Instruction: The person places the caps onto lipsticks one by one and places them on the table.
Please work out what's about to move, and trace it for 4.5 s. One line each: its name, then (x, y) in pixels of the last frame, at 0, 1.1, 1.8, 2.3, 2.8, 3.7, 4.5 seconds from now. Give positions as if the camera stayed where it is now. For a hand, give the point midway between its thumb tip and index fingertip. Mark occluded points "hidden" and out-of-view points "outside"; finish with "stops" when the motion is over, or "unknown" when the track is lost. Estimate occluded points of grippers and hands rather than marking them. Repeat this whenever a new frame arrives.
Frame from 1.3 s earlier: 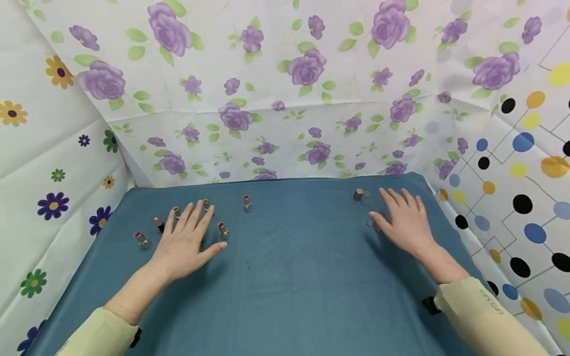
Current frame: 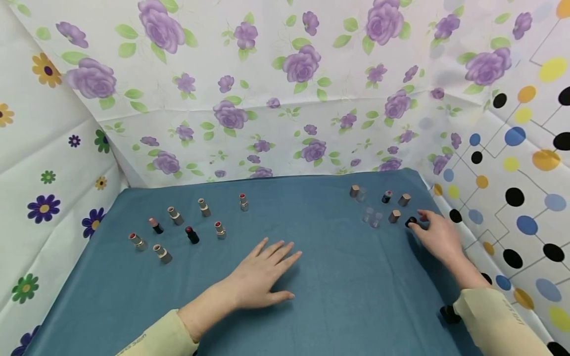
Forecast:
black lipstick cap: (411, 222) (411, 221) (414, 215) (402, 210) (374, 214) (344, 222) (344, 222)
left hand: (294, 271) (325, 272) (322, 273) (312, 268) (295, 263) (240, 229) (154, 214)
right hand: (406, 216) (405, 219) (407, 213) (396, 208) (369, 211) (341, 219) (342, 219)

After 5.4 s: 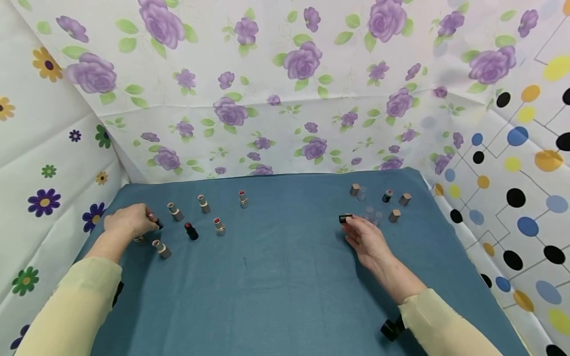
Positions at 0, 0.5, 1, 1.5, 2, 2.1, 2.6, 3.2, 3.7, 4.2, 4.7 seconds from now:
black lipstick cap: (345, 219) (345, 218) (343, 217) (343, 222) (342, 223) (341, 223) (342, 224) (342, 222) (336, 220) (325, 223) (305, 228)
pink lipstick in black tube: (157, 222) (156, 219) (220, 213) (253, 247) (253, 246) (251, 246) (251, 245) (246, 240) (247, 231) (264, 229) (274, 230)
left hand: (155, 223) (155, 218) (217, 215) (250, 244) (253, 245) (251, 246) (252, 245) (246, 240) (246, 232) (262, 230) (272, 231)
right hand: (343, 216) (343, 215) (340, 215) (341, 219) (340, 219) (339, 220) (340, 220) (340, 218) (333, 215) (320, 221) (301, 226)

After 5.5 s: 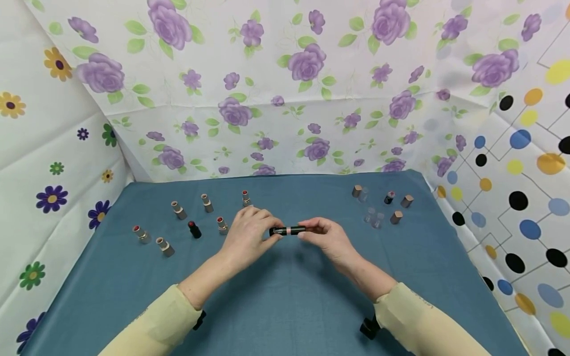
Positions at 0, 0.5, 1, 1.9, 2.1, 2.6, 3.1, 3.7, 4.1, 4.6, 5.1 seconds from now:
black lipstick cap: (298, 229) (298, 225) (298, 220) (325, 183) stops
pink lipstick in black tube: (281, 230) (281, 231) (285, 232) (320, 194) stops
left hand: (279, 233) (281, 232) (284, 233) (277, 252) (276, 253) (277, 253) (281, 249) (308, 246) (317, 256) unknown
right hand: (295, 228) (293, 225) (288, 224) (319, 188) (317, 188) (317, 191) (341, 187) (391, 199) (394, 211) (390, 214) (393, 209)

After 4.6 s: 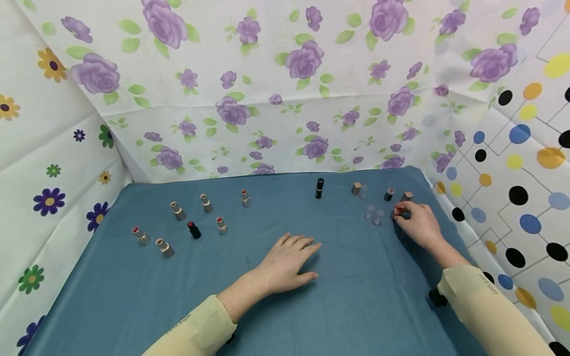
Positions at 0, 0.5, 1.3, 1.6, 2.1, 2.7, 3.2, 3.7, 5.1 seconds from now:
rose-gold lipstick cap: (395, 214) (400, 210) (366, 207) (342, 214) (333, 218) stops
lipstick in rose-gold tube: (165, 247) (165, 247) (165, 247) (165, 247) (165, 247) (165, 247) (165, 247) (165, 246) (187, 232)
right hand: (389, 212) (393, 206) (362, 203) (339, 210) (330, 215) stops

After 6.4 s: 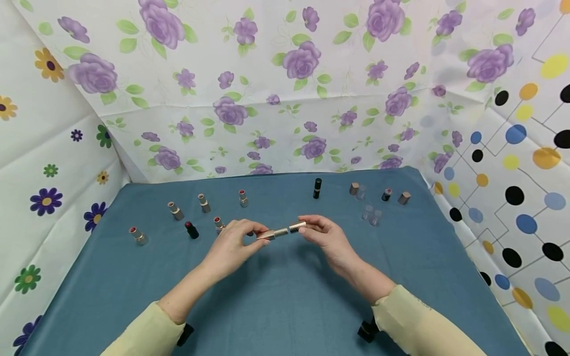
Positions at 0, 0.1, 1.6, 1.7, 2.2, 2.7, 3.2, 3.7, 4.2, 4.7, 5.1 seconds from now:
rose-gold lipstick cap: (297, 227) (296, 228) (288, 235) (289, 235) (295, 211) (299, 199) (301, 186) stops
lipstick in rose-gold tube: (273, 234) (272, 234) (282, 242) (285, 242) (294, 220) (299, 208) (300, 196) stops
left hand: (267, 237) (268, 237) (280, 244) (283, 243) (293, 219) (296, 207) (297, 195) (294, 182) (288, 179) (292, 208) (303, 237)
right hand: (296, 222) (294, 223) (287, 230) (292, 228) (336, 211) (347, 211) (346, 216) (364, 203) (402, 184) (409, 178) (403, 185)

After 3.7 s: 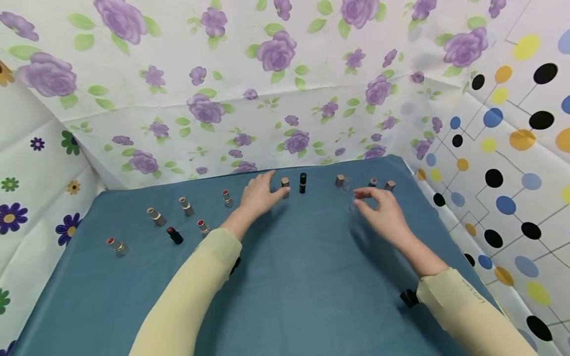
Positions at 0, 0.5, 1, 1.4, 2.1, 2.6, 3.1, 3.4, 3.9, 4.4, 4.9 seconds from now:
rose-gold lipstick cap: (390, 186) (390, 186) (390, 186) (390, 186) (390, 186) (389, 185) (391, 184) (391, 177) (365, 177) (327, 201) (317, 217)
left hand: (278, 179) (271, 176) (275, 206) (289, 235) (308, 258) (307, 260) unknown
right hand: (349, 196) (386, 175) (393, 168) (387, 176) (383, 184) (383, 185) (385, 185) (383, 178) (362, 174) (325, 195) (315, 212)

